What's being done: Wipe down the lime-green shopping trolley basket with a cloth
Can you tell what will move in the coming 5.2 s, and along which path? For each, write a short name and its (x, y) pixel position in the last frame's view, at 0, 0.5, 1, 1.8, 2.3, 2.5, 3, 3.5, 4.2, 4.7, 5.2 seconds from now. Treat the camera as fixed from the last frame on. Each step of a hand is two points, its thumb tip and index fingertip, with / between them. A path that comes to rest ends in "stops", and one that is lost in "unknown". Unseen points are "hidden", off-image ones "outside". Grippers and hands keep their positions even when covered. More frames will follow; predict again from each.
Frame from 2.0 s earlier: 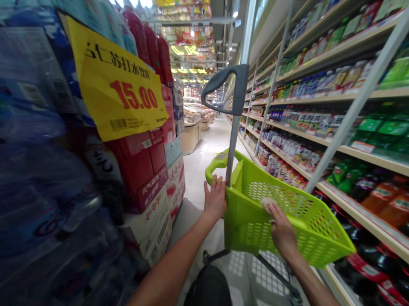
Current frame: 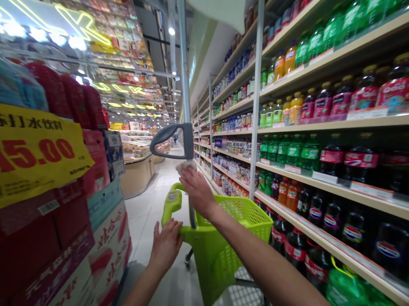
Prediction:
lime-green shopping trolley: (227, 234) (222, 224) (221, 219) (213, 217) (209, 212) (207, 211) (204, 212) (205, 215) (212, 219) (203, 214) (208, 220)
small whitish cloth: (185, 167) (206, 224) (210, 223) (225, 248) (228, 213) (223, 214) (230, 223) (222, 223) (235, 208) (222, 215) (193, 212)
left hand: (178, 233)/(183, 223) (192, 231)/(195, 224) (200, 238)/(201, 221) (208, 234)/(206, 220) (211, 232)/(210, 217) (207, 228)/(207, 214) (211, 230)/(210, 213) (208, 230)/(204, 211) (207, 233)/(211, 215) (227, 223)/(222, 208) (189, 225)/(193, 209)
right hand: (188, 189)/(177, 181) (211, 240)/(200, 228) (221, 245)/(207, 225) (232, 253)/(225, 240) (239, 233)/(230, 215) (230, 232)/(219, 216) (234, 254)/(228, 229) (227, 247)/(217, 230) (241, 230)/(232, 213) (232, 234)/(227, 209) (239, 232)/(231, 214)

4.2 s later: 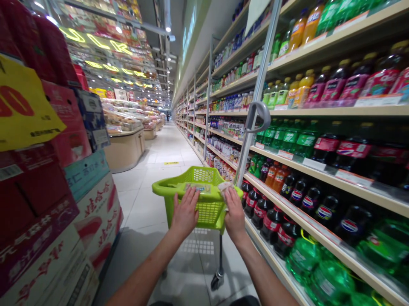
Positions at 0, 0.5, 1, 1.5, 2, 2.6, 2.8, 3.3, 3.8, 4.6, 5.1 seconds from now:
lime-green shopping trolley: (201, 196) (192, 191) (197, 196) (197, 196) (200, 196) (201, 197) (200, 197) (203, 199) (204, 202) (202, 198) (203, 195)
small whitish cloth: (225, 187) (212, 192) (182, 188) (171, 188) (169, 189) (189, 190) (185, 189) (186, 190) (191, 192) (178, 189) (189, 194)
left hand: (195, 208)/(200, 192) (216, 200)/(213, 186) (177, 200)/(182, 186) (165, 201)/(171, 185) (163, 201)/(168, 187) (179, 202)/(187, 188) (179, 200)/(185, 186) (182, 202)/(189, 188) (186, 202)/(192, 188) (175, 201)/(180, 187) (179, 205)/(184, 192)
right hand: (229, 207)/(221, 191) (220, 210)/(217, 188) (227, 208)/(220, 192) (228, 209)/(221, 195) (230, 209)/(223, 196) (231, 209)/(225, 196) (230, 209)/(226, 193) (227, 209)/(226, 194) (225, 209)/(224, 193) (229, 210)/(225, 192) (230, 210)/(225, 193)

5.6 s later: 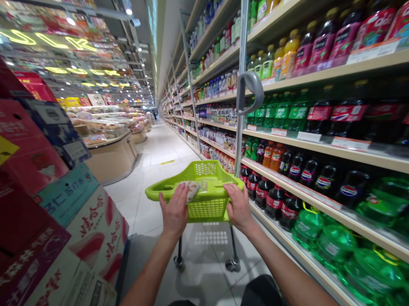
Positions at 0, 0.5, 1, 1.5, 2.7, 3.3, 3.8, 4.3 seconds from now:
lime-green shopping trolley: (203, 191) (202, 191) (199, 186) (197, 196) (184, 194) (188, 195) (194, 200) (197, 193)
small whitish cloth: (190, 190) (205, 190) (205, 184) (228, 182) hidden (199, 186) (218, 186) (218, 184)
left hand: (182, 203)/(188, 187) (197, 204)/(203, 188) (201, 203)/(199, 181) (189, 200)/(185, 187) (192, 196)/(189, 186) (193, 198)/(188, 187) (197, 202)/(193, 190) (197, 199)/(195, 189)
right hand: (231, 203)/(223, 186) (232, 203)/(223, 186) (202, 198)/(202, 183) (231, 187)/(224, 181) unknown

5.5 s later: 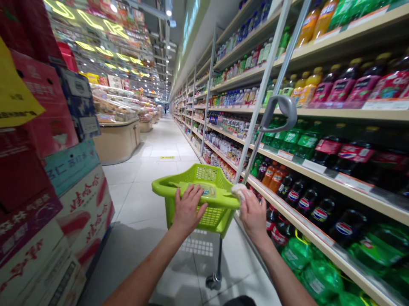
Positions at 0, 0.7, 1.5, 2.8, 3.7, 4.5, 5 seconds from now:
small whitish cloth: (238, 190) (217, 193) (181, 184) (184, 182) (205, 186) (190, 183) (199, 186)
left hand: (205, 202)/(205, 190) (214, 198)/(216, 185) (177, 194)/(186, 179) (175, 192)/(183, 183) (194, 195)/(204, 187) (186, 193)/(195, 184) (195, 192)/(201, 181)
right hand: (237, 202)/(234, 190) (228, 198)/(232, 182) (225, 204)/(224, 190) (227, 206)/(226, 193) (231, 204)/(230, 191) (225, 206)/(224, 193) (223, 205)/(225, 189)

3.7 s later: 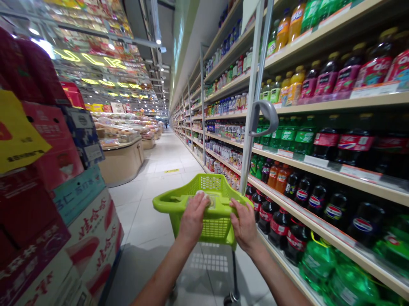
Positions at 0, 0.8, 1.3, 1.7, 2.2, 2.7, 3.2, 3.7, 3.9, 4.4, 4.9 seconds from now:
small whitish cloth: (205, 198) (189, 197) (198, 198) (206, 195) (238, 195) (247, 195) (250, 196) (253, 197) (217, 205) (229, 199) (207, 210)
left hand: (195, 208)/(204, 199) (187, 208)/(194, 197) (195, 205)/(200, 194) (194, 201)/(193, 192) (194, 207)/(191, 197) (205, 210)/(198, 198) (199, 214)/(192, 200) (191, 213)/(186, 203) (190, 213)/(185, 205) (195, 222)/(188, 213) (198, 233)/(196, 217)
right hand: (232, 214)/(230, 200) (227, 217)/(224, 203) (224, 216)/(224, 199) (203, 213)/(197, 200) (249, 200)/(240, 198) (249, 206)/(239, 197) (253, 210)/(243, 199) (252, 211)/(243, 198) (228, 223)/(215, 211) (235, 217)/(226, 204) (220, 226)/(208, 214)

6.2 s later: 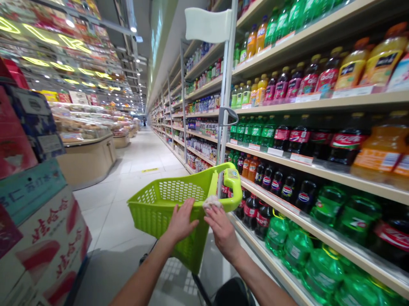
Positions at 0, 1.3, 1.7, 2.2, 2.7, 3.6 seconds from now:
lime-green shopping trolley: (180, 211) (171, 224) (167, 229) (169, 230) (172, 226) (176, 227)
small whitish cloth: (212, 203) (206, 240) (211, 206) (233, 196) (225, 200) (217, 212)
left hand: (194, 220)/(193, 201) (191, 215)/(188, 217) (193, 222)/(195, 211) (196, 228)/(197, 211) (191, 235)/(189, 215) (188, 240)/(185, 217)
right hand: (216, 222)/(206, 215) (218, 248)/(208, 241) (221, 214)/(210, 207) (234, 206)/(224, 196) (230, 215)/(219, 204) (221, 232)/(211, 225)

